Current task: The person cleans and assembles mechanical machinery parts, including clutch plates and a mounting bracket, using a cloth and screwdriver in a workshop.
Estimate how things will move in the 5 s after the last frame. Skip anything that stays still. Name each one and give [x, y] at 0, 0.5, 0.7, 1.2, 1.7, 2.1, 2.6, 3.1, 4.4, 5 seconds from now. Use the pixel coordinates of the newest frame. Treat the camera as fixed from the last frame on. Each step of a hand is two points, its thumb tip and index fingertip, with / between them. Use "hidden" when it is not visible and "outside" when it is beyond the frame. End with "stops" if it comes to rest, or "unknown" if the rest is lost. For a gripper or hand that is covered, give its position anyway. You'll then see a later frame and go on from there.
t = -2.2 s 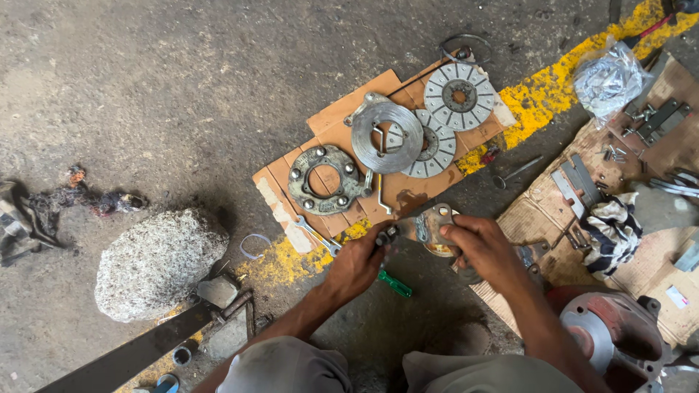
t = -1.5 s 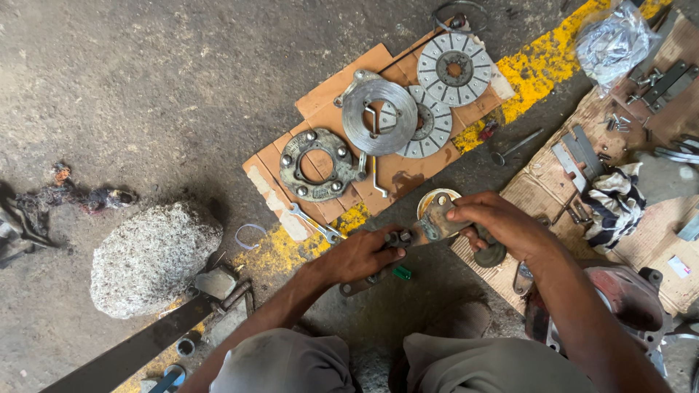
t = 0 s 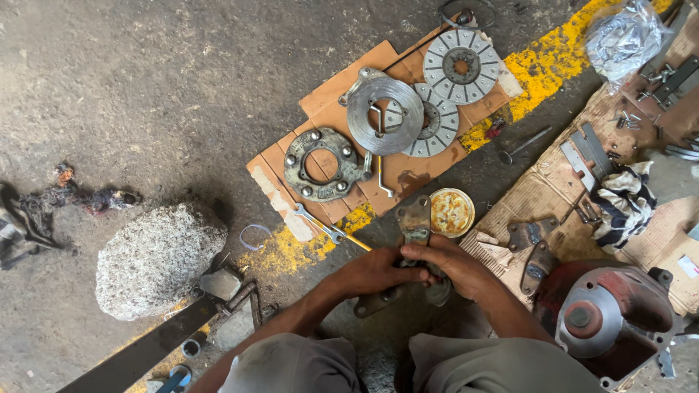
welded metal bracket plate: [377, 298] [365, 295] [351, 290] [325, 273] [373, 220] [388, 242] [391, 225] [392, 213] [388, 206] [369, 199]
metal bracket plate with link rod: [415, 224] [419, 226] [424, 225] [454, 204] [418, 207] [420, 209] [417, 211] [419, 211] [409, 202] [381, 217]
round metal pivot fitting: [437, 290] [438, 294] [437, 293] [448, 273] [422, 274] [425, 277] [420, 276] [417, 276] [412, 282] [428, 242]
left hand: [424, 277]/[423, 271] [398, 288]/[399, 272] [384, 286]/[384, 265] [345, 254]/[348, 246] [367, 209]/[373, 197] [373, 238]/[389, 215] [378, 222]/[381, 249] [409, 239]/[387, 239] [395, 226]/[389, 218] [366, 223]/[377, 222]
right hand: [410, 246]/[404, 250] [415, 246]/[409, 250] [417, 245]/[405, 245] [438, 226]/[432, 231] [409, 229]/[403, 236] [410, 232]/[404, 240] [408, 232]/[400, 240] [406, 233]/[397, 235] [393, 231]/[386, 228] [443, 208]/[424, 218]

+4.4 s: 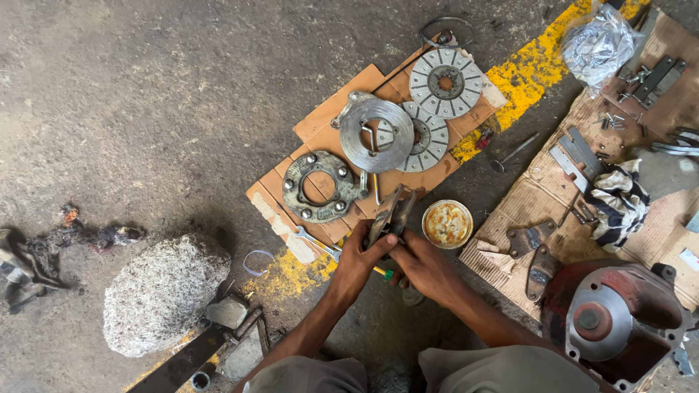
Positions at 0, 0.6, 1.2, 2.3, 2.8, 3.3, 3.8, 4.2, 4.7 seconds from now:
welded metal bracket plate: [382, 218] [362, 213] [382, 231] [388, 220] [386, 223] [351, 217] [277, 225] [262, 265] [386, 277]
metal bracket plate with link rod: [402, 213] [375, 230] [393, 248] [390, 248] [388, 249] [362, 237] [294, 244] [284, 269] [400, 301]
round metal pivot fitting: [412, 291] [425, 251] [429, 209] [429, 248] [449, 244] [404, 209] [366, 255] [377, 282] [398, 337]
left hand: [390, 237]/[385, 230] [360, 237]/[373, 234] [368, 256]/[383, 256] [367, 222]/[384, 242] [375, 231]/[384, 247] [333, 227]/[352, 233] [269, 248]/[300, 247] [253, 272]/[294, 272] [363, 354]/[343, 256]
right hand: [389, 243]/[383, 240] [437, 216]/[419, 227] [427, 222]/[421, 202] [436, 253]/[428, 226] [458, 240]/[443, 219] [398, 222]/[389, 194] [365, 268]/[357, 254] [343, 297]/[329, 275] [452, 273]/[420, 237]

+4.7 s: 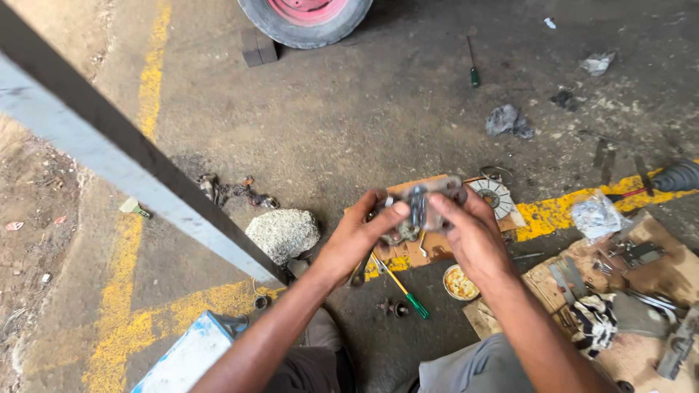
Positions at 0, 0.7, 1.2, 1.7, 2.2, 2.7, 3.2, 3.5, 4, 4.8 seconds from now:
welded metal bracket plate: [413, 199] [371, 236] [372, 245] [363, 237] [358, 235] [376, 230] [392, 238] [393, 246] [361, 295] [380, 274]
metal bracket plate with link rod: [415, 212] [372, 241] [372, 247] [361, 238] [356, 237] [375, 232] [392, 240] [395, 249] [362, 297] [377, 277]
left hand: [400, 208]/[397, 199] [333, 257]/[336, 232] [336, 258]/[341, 237] [323, 246]/[332, 231] [321, 249]/[334, 229] [340, 243]/[346, 222] [367, 248]/[363, 238] [379, 256]/[380, 256] [368, 294]/[361, 287] [371, 296]/[358, 292]
right hand: [436, 200]/[428, 190] [388, 244]/[387, 220] [389, 241]/[390, 223] [383, 247]/[390, 225] [382, 258]/[391, 204] [387, 236]/[383, 219] [402, 244]/[400, 229] [413, 229]/[425, 211] [428, 226]/[425, 214] [423, 243]/[425, 230]

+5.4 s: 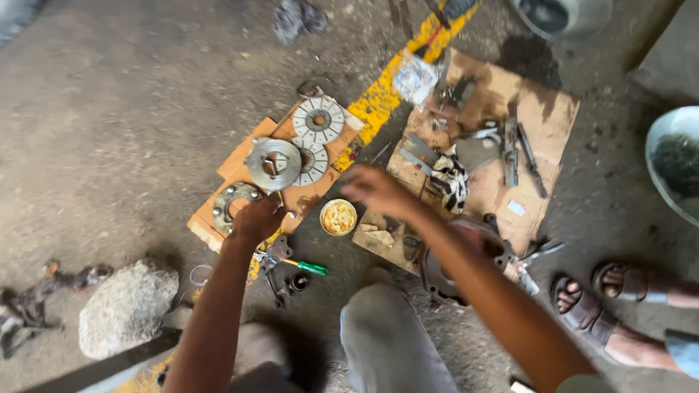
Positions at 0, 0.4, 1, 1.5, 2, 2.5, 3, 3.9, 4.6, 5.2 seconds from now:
black and white striped cloth: [449, 180] [451, 177] [287, 99] [279, 106] [279, 110] [276, 110] [271, 108] [269, 108] [269, 108] [262, 108]
grey rag: [297, 20] [297, 20] [297, 20] [297, 20] [297, 20] [297, 20] [268, 11] [233, 75] stops
small metal bushing: hidden hidden hidden [356, 48] [358, 49] [360, 49] hidden hidden [300, 46] [343, 200]
left hand: [287, 211]/[281, 204] [351, 195]/[354, 195] [294, 96]/[284, 100] [279, 106]/[273, 113] [279, 109]/[274, 113] [279, 109]/[273, 116] [272, 107]/[266, 115] [273, 107]/[268, 113] [271, 107]/[266, 114] [259, 96]/[254, 100]
right hand: [351, 194]/[351, 184] [448, 187]/[448, 174] [380, 139]/[367, 120] [365, 144]/[354, 133] [356, 62]/[361, 53] [366, 48]/[365, 47] [281, 35]/[285, 28] [292, 20]/[295, 15] [315, 54]/[309, 53] [349, 228]/[350, 225]

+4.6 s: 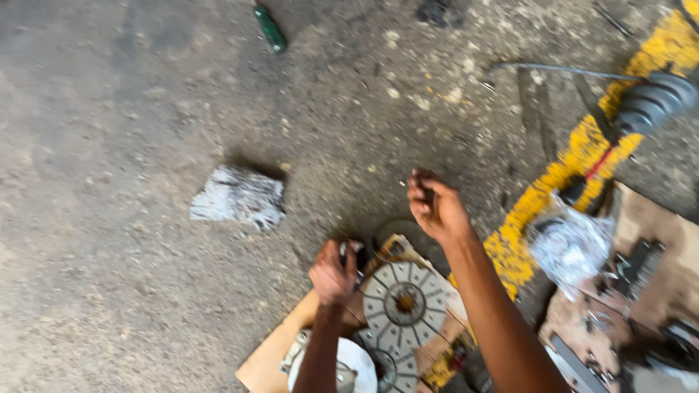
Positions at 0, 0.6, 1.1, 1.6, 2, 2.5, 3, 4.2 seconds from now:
black and white striped cloth: [353, 257] [340, 255] [427, 276] outside outside outside outside outside
small metal bushing: [422, 188] outside outside outside stops
left hand: [351, 243]/[342, 249] [338, 231]/[326, 229] [431, 253]/[412, 247] outside outside outside outside outside
right hand: [428, 177]/[418, 175] outside outside outside outside outside outside outside

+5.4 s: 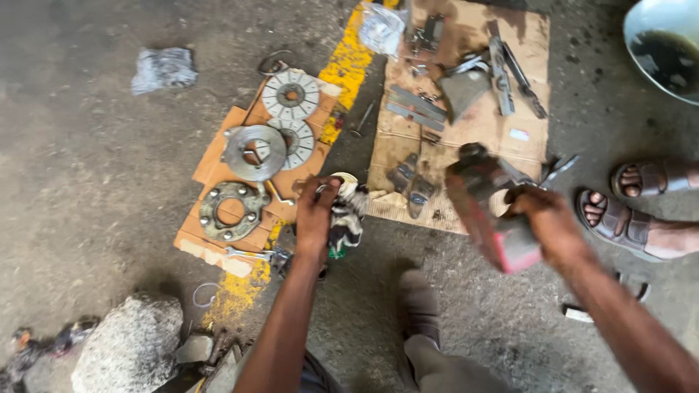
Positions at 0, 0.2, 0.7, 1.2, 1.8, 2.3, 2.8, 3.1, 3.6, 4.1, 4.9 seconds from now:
black and white striped cloth: [345, 222] [341, 227] [364, 244] [421, 296] [405, 282] [408, 236] [399, 229] [410, 209] [370, 225] [349, 226] [361, 223]
red cast metal housing: [494, 210] [418, 235] [411, 281] [425, 336] [434, 309] [396, 252] [384, 243] [397, 240] [394, 229] [385, 234] [410, 259]
short dark metal pin: [430, 138] [430, 138] [430, 138] [430, 138] [430, 138] [430, 138] [430, 138] [430, 138] [423, 137] [419, 143] [385, 222]
left hand: [336, 186]/[338, 185] [332, 191]/[334, 190] [354, 213]/[352, 210] [426, 275]/[423, 271] [424, 263]/[413, 268] [433, 214]/[412, 221] [418, 212]/[406, 218] [408, 196]/[403, 195] [347, 210]/[353, 209] [323, 213]/[330, 212] [341, 203]/[333, 202]
right hand: [513, 209]/[504, 203] [448, 229]/[442, 225] [449, 290]/[439, 281] [472, 351]/[455, 341] [465, 316]/[451, 311] [428, 283]/[415, 270] [415, 285]/[408, 271] [414, 280]/[409, 275] [433, 150]/[430, 145] [424, 139]/[420, 142] [397, 221]/[396, 221]

